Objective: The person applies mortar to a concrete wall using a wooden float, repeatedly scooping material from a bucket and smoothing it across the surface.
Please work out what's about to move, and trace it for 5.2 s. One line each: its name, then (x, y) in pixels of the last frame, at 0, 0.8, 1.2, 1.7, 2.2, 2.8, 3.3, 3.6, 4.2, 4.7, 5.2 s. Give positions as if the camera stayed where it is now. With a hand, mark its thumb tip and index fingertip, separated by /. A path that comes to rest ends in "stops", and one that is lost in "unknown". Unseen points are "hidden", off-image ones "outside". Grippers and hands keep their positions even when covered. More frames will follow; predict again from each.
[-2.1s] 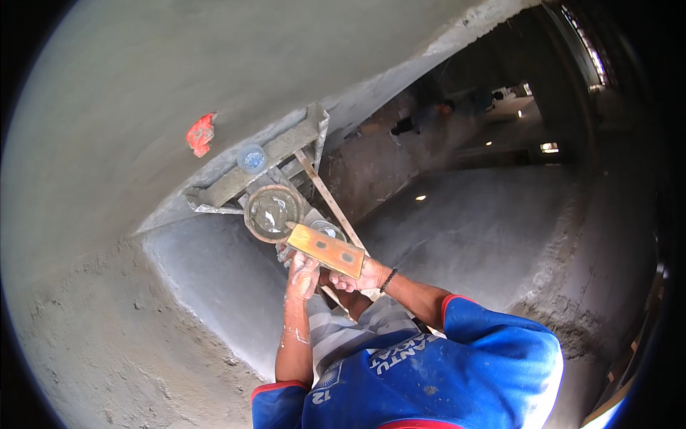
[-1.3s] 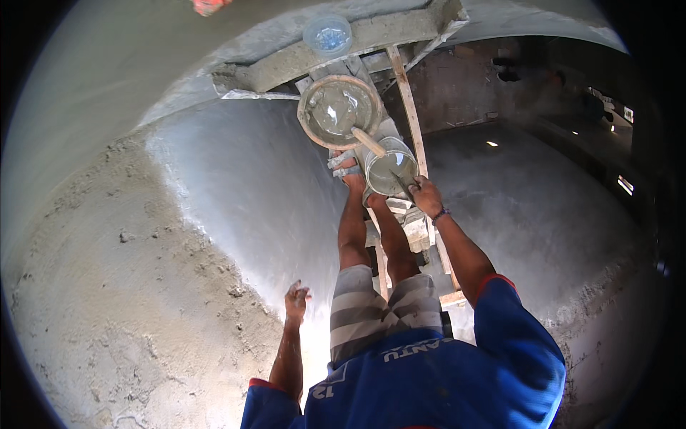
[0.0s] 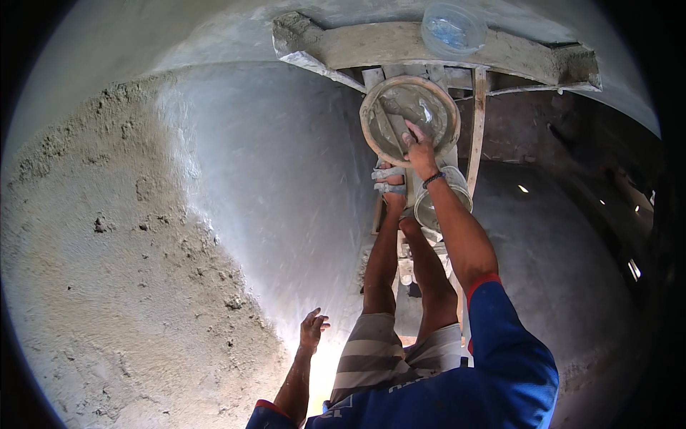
orange-faced wooden float: (394, 129) (407, 144) (426, 144) (442, 184) (160, 279) hidden hidden hidden hidden hidden (159, 62)
left hand: (321, 316)/(320, 309) (328, 307)/(327, 299) (325, 300)/(324, 293) (354, 273)/(345, 240) (156, 382)/(121, 255) unknown
right hand: (404, 133)/(404, 121) (419, 138)/(412, 130) (439, 135)/(429, 139) (453, 156)/(416, 153) (239, 187)/(173, 253) (341, 256)/(331, 243) (504, 250)/(489, 232) (511, 237)/(495, 221) (503, 232)/(491, 215) (525, 235)/(509, 220) (531, 221)/(518, 210)

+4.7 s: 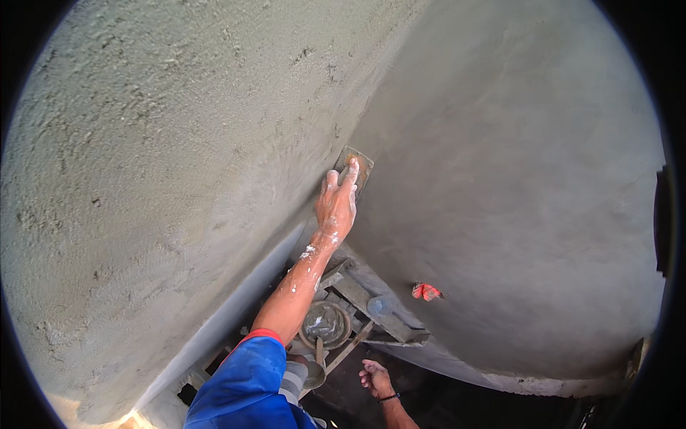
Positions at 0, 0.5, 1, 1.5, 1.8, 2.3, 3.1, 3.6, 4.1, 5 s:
orange-faced wooden float: (349, 177) (326, 226) (384, 182) (354, 176) (338, 206) (394, 147) (331, 227) (339, 207) (404, 131) (370, 163)
left hand: (352, 190)/(353, 163) (330, 230)/(328, 213) (380, 199)/(389, 169) (357, 188)/(360, 160) (341, 213)/(341, 191) (382, 173)/(391, 137) (334, 232)/(336, 212) (341, 216)/(341, 194) (401, 159)/(405, 117) (369, 182)/(369, 151)

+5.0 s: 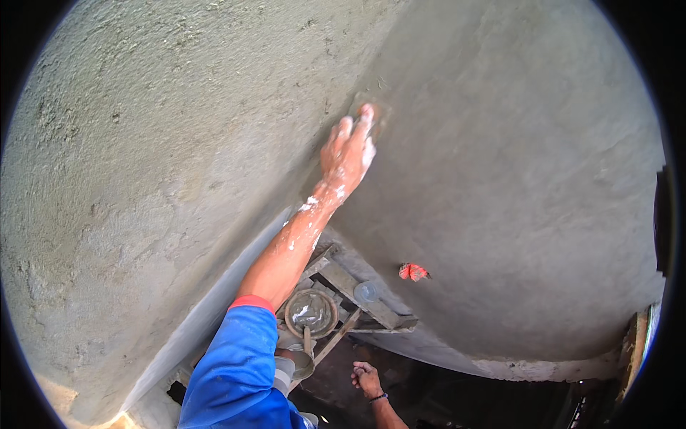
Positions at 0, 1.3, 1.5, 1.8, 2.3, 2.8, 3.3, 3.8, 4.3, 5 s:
orange-faced wooden float: (362, 127) (395, 84) (333, 156) (395, 99) (335, 158) (314, 211) (317, 183) (365, 127) (381, 112) (412, 50)
left hand: (360, 148)/(362, 114) (390, 112)/(392, 70) (343, 167)/(342, 136) (386, 126)/(389, 83) (341, 170)/(340, 141) (316, 219)/(315, 196) (323, 190)/(318, 166) (365, 145)/(370, 109) (381, 136)/(380, 96) (414, 70)/(417, 29)
right hand: (355, 368)/(353, 364) (361, 373)/(359, 369) (359, 380)/(356, 376) (357, 375)/(354, 371) (352, 382)/(349, 379) (350, 390)/(347, 387) (351, 386)/(348, 383) (354, 382)/(351, 379) (352, 381)/(349, 377) (355, 377)/(353, 373)

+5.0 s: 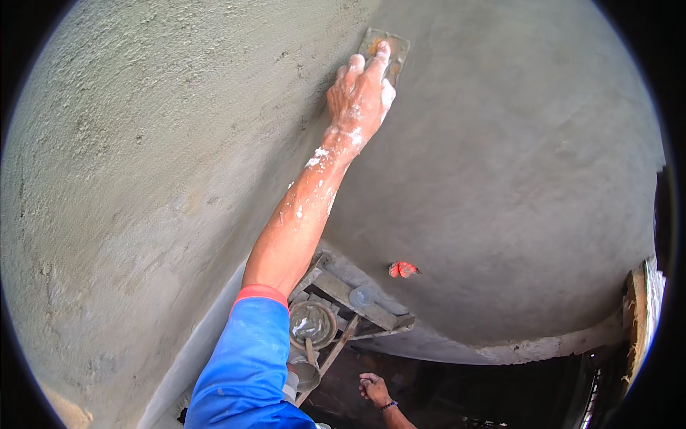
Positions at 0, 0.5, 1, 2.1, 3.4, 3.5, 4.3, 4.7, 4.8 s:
orange-faced wooden float: (378, 65) (393, 72) (342, 132) (427, 4) (341, 186) (341, 194) (509, 108) (562, 115) (556, 60)
left hand: (382, 83)/(381, 47) (396, 94)/(394, 50) (349, 141)/(345, 109) (442, 8)/outside (353, 190)/(350, 162) (351, 195)/(347, 168) (501, 140)/(516, 108) (554, 125)/(572, 110) (583, 76)/(589, 53)
right hand: (362, 380)/(359, 377) (366, 378)/(363, 374) (365, 383)/(362, 380) (374, 379)/(372, 376) (365, 383)/(361, 381) (366, 380)/(363, 378) (372, 391)/(370, 388) (370, 391)/(367, 388) (366, 394)/(364, 390)

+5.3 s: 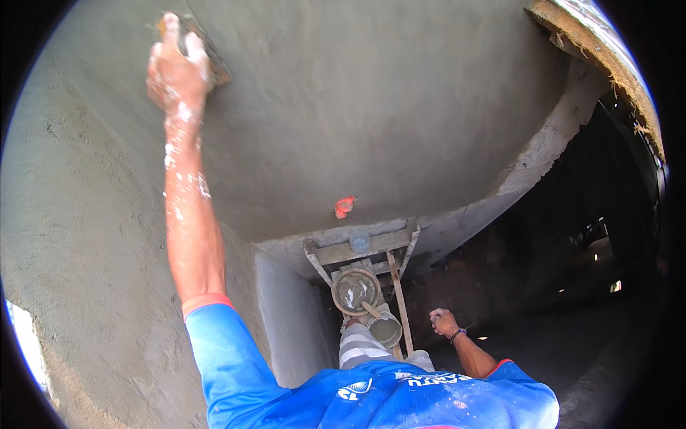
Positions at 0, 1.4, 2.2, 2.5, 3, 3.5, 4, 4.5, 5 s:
orange-faced wooden float: (194, 54) (251, 241) (385, 297) (404, 295) (409, 322) (390, 329) (384, 340) (374, 339) (377, 337)
left hand: (189, 37)/(170, 17) (258, 239)/(241, 234) (378, 299)/(381, 290) (392, 298)/(388, 287) (404, 322)/(404, 315) (386, 330)/(387, 325) (383, 336)/(378, 333) (376, 334)/(369, 328) (381, 332)/(372, 327)
right hand: (429, 317)/(426, 315) (438, 335)/(434, 335) (404, 302)/(385, 306) (423, 301)/(405, 297) (424, 331)/(412, 325) (402, 369)/(398, 370) (384, 379)/(385, 383) (382, 374)/(385, 381) (377, 378)/(376, 382)

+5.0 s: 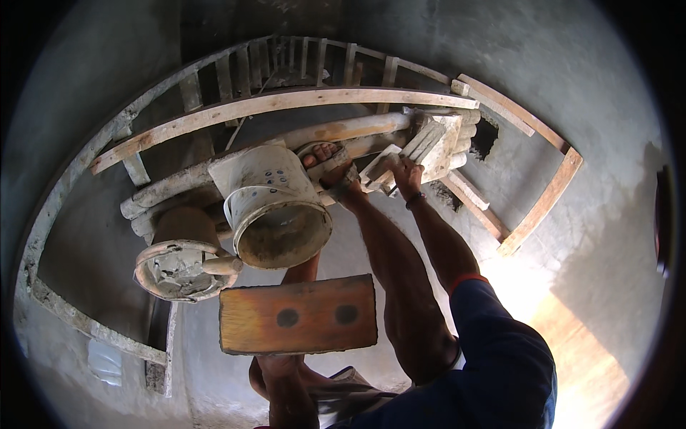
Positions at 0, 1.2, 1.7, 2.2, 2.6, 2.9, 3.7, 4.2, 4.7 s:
orange-faced wooden float: (298, 316) (281, 305) (274, 316) (295, 287) (287, 326) (262, 318) (258, 288) (265, 306) (279, 302)
cement-covered narrow wooden trowel: (416, 148) (432, 154) (440, 137) (441, 138) (441, 138) hidden hidden hidden hidden
left hand: (285, 333)/(268, 300) (272, 323)/(255, 281) (285, 311)/(263, 281) (295, 312)/(281, 281) (283, 350)/(270, 312) (244, 371)/(223, 336) (164, 371)/(166, 367) (158, 360)/(165, 367) (159, 367)/(166, 370)
right hand: (388, 164)/(393, 164) (400, 169)/(410, 166) (420, 153)/(427, 144) (425, 163)/(402, 155) (313, 338)/(274, 291) (295, 319)/(266, 316) (263, 285)/(250, 275) (256, 311)/(246, 291) (275, 320)/(266, 280)

